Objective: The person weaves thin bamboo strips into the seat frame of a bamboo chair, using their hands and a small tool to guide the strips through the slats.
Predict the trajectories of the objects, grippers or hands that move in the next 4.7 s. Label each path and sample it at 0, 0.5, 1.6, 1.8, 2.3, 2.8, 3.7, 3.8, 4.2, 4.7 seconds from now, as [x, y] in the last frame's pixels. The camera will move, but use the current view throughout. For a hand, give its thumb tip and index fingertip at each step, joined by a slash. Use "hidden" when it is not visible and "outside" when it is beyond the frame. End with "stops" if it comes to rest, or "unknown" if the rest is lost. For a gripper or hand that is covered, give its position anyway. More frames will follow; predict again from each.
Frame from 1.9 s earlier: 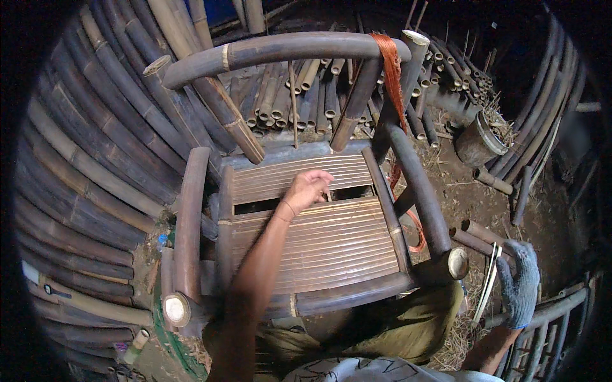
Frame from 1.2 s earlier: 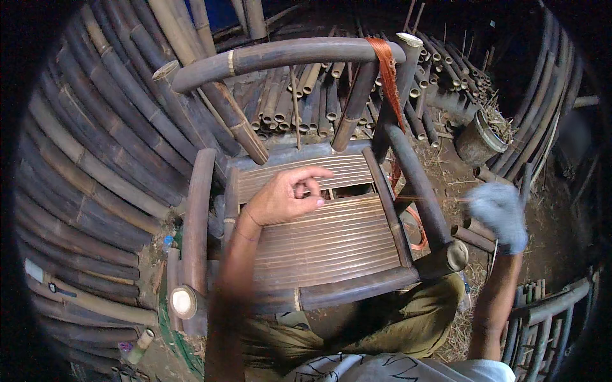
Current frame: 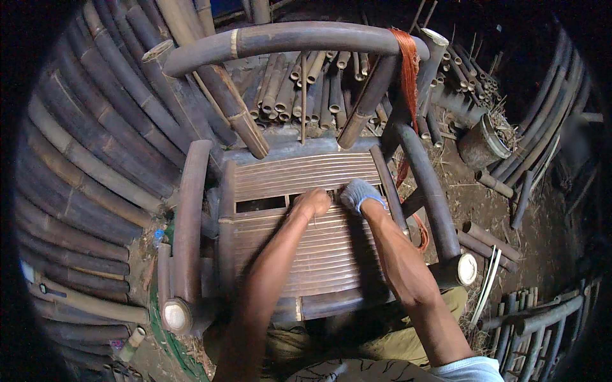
thin orange binding cord: [336, 198] [333, 200] [394, 233] [437, 245] [546, 272] [551, 281] [366, 193] [361, 192] [351, 210] [349, 216]
left hand: [325, 203]/[323, 202] [325, 200]/[322, 199] [327, 188]/[325, 185] [329, 191]/[319, 181] [386, 281]/[388, 263] [439, 255]/[432, 251] [342, 206]/[341, 199] [331, 198]/[327, 196] [328, 192]/[331, 201] [334, 204]/[325, 207]
right hand: [348, 197]/[350, 198] [341, 207]/[340, 206] [479, 246]/[474, 250] [541, 266]/[541, 260] [577, 276]/[581, 269] unknown

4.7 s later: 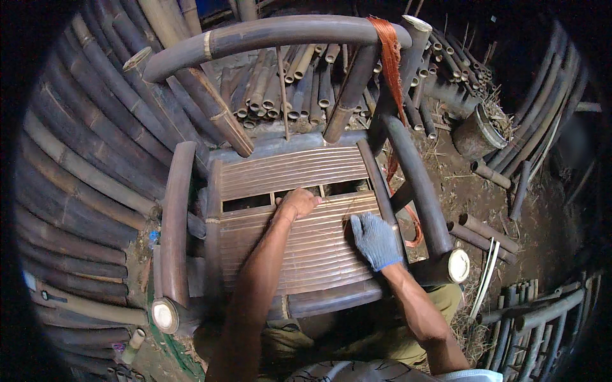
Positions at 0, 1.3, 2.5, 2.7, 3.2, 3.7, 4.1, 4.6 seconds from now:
thin orange binding cord: [337, 212] [425, 211] [476, 192] [463, 211] [323, 208] [323, 223] [323, 234] [325, 270]
left hand: [322, 199]/[313, 203] [326, 199]/[320, 202] [329, 235]/[328, 222] [331, 233]/[329, 225] [324, 229]/[310, 225] [324, 247]/[317, 245] [326, 244]/[316, 245] [311, 248]/[296, 252]
right hand: [355, 216]/[358, 222] [444, 157]/[439, 179] [560, 201]/[557, 196] [555, 229]/[563, 228] [400, 270]/[409, 243] [324, 247]/[329, 238] [322, 245]/[334, 240] [337, 293]/[342, 277]

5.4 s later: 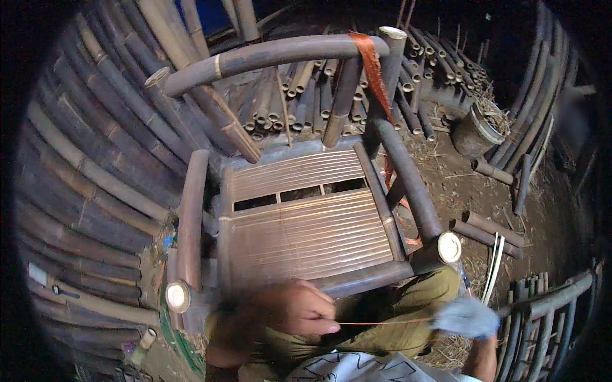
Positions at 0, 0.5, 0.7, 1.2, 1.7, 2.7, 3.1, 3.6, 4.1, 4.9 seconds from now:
thin orange binding cord: [384, 323] [355, 330] [373, 312] [308, 187] [288, 210] [289, 205] [285, 204] [339, 223] [383, 240] [338, 275]
left hand: [333, 330]/[312, 325] [344, 335]/[333, 332] [360, 324]/[354, 318] [267, 192]/[266, 198] [275, 204]/[274, 206] [275, 193]/[277, 199] [273, 196]/[276, 200] [275, 202]/[273, 189] [302, 218]/[304, 212] outside
right hand: [441, 324]/[436, 319] [499, 287]/[514, 266] [358, 325]/[364, 290] [335, 175]/[342, 176] [276, 206]/[280, 210] [290, 207]/[291, 192] [283, 204]/[287, 202] [440, 226]/[435, 248] [535, 264]/[522, 273] [297, 214]/[314, 216]

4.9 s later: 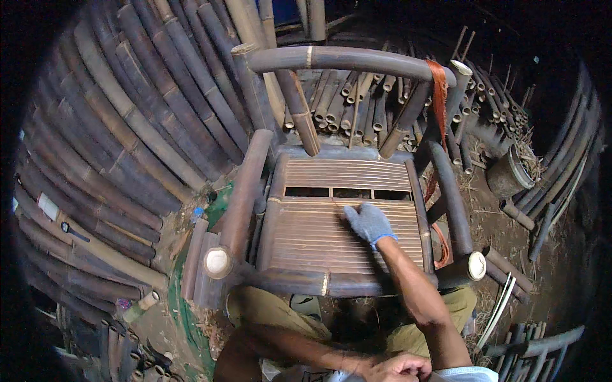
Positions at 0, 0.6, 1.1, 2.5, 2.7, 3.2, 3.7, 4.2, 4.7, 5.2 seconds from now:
thin orange binding cord: [368, 277] [343, 259] [333, 216] [337, 205] [324, 202] [342, 217] [351, 257] stops
thin bamboo seat slat: hidden hidden hidden hidden hidden hidden hidden [330, 189] [356, 197] [330, 201]
left hand: outside [349, 228]/[332, 232] [342, 240]/[339, 244] [326, 199]/[321, 206] [326, 198]/[322, 205] [319, 199]/[317, 196] [366, 201]/[360, 204] [366, 200]/[358, 203] [365, 202]/[353, 192] [364, 197]/[357, 201]
right hand: [347, 211]/[359, 217] [355, 311]/[358, 312] [402, 253]/[406, 252] [346, 209]/[356, 212] [326, 206]/[333, 217] [357, 262]/[359, 247] [407, 213]/[418, 198] [386, 198]/[390, 205] [383, 194]/[389, 195] [391, 190]/[392, 200]

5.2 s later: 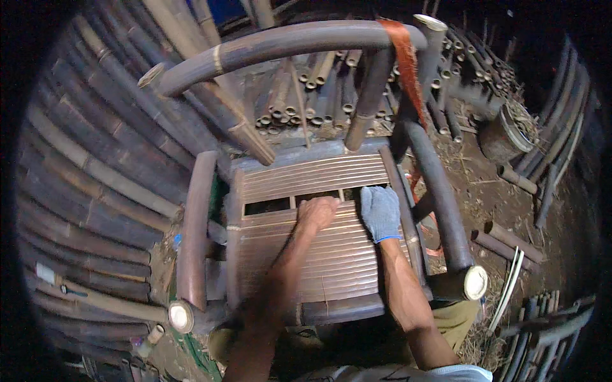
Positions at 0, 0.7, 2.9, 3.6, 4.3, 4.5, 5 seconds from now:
thin orange binding cord: [324, 291] [324, 291] [342, 196] [425, 207] [322, 289] [322, 289] [331, 254]
left hand: [336, 200]/[331, 205] [339, 202]/[336, 206] [335, 193]/[339, 196] [339, 189]/[338, 193] [340, 202]/[337, 205] stops
right hand: [365, 190]/[369, 200] [372, 225]/[378, 220] [356, 193]/[360, 189] [516, 226]/[518, 220] [363, 204]/[372, 195] [354, 198]/[363, 201] [369, 210]/[384, 202]

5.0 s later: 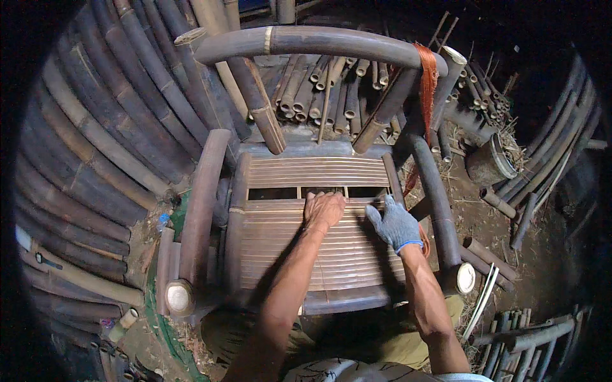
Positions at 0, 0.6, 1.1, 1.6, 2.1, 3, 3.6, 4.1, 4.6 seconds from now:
thin orange binding cord: [340, 243] [364, 186] [368, 216] [328, 285] [328, 285] [369, 280] [316, 192] [299, 198] [295, 195]
thin bamboo seat slat: [308, 203] [309, 203] [309, 204] [322, 204] [310, 201] [310, 200] [310, 200] hidden hidden
left hand: [343, 199]/[338, 203] [346, 200]/[340, 203] [343, 201]/[342, 204] [303, 193]/[300, 190] [279, 203]/[278, 196] [357, 286]/[360, 281] [292, 193]/[287, 199] [294, 198]/[292, 197] [290, 194]/[287, 195]
right hand: [371, 208]/[384, 203] [396, 174]/[395, 176] [389, 229]/[401, 239] [357, 197]/[362, 200] [357, 196]/[361, 201] [374, 293]/[388, 262] [341, 189]/[343, 188] [302, 202]/[304, 203] [304, 197]/[312, 197]

